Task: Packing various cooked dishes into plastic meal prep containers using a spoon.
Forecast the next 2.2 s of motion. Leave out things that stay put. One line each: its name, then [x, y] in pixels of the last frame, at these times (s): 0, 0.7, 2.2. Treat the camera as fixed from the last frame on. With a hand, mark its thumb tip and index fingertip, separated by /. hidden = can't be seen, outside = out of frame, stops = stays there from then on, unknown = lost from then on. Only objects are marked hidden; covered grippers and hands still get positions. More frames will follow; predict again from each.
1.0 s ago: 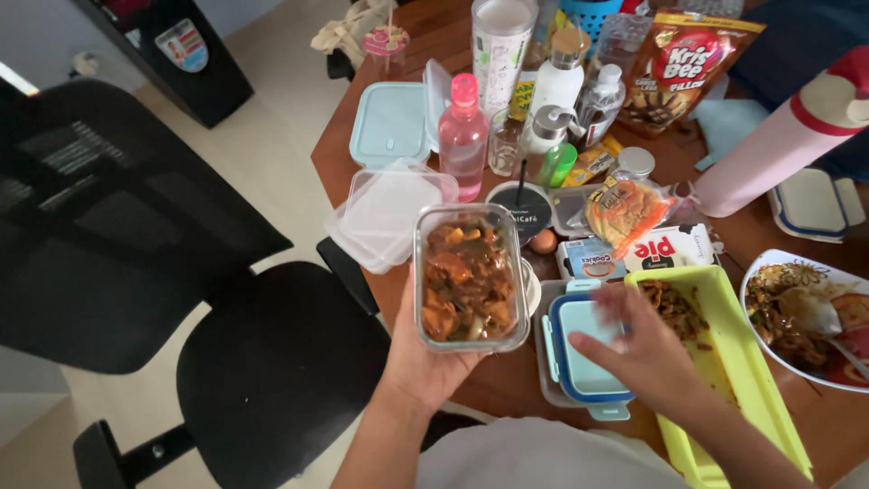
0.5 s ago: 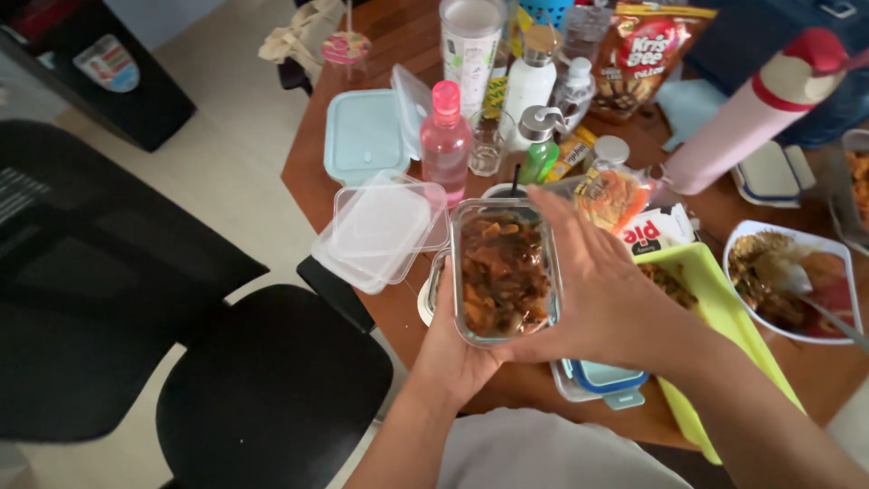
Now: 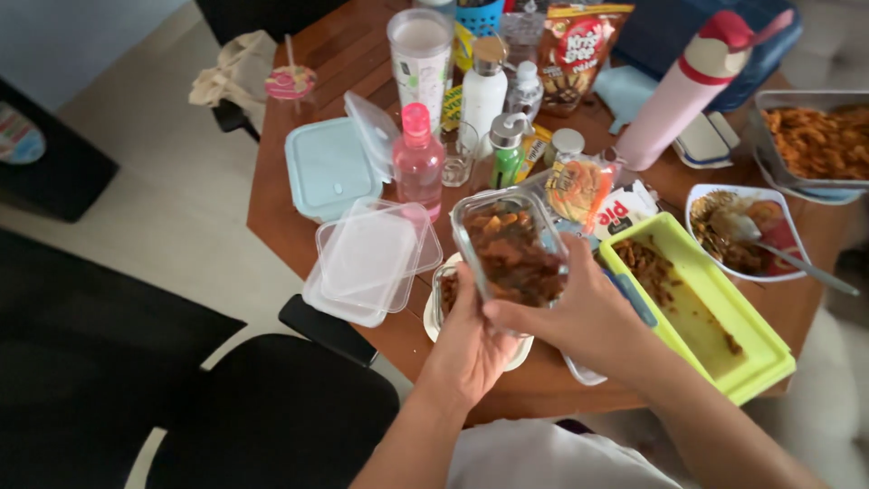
rectangular glass container of brown stew: [512, 251] [688, 230] [693, 153]
left hand: [461, 268]/[512, 258] [626, 256]/[631, 254] [691, 222]/[674, 206]
right hand: [494, 317]/[562, 236] [671, 275]/[730, 211] [669, 171]/[740, 146]

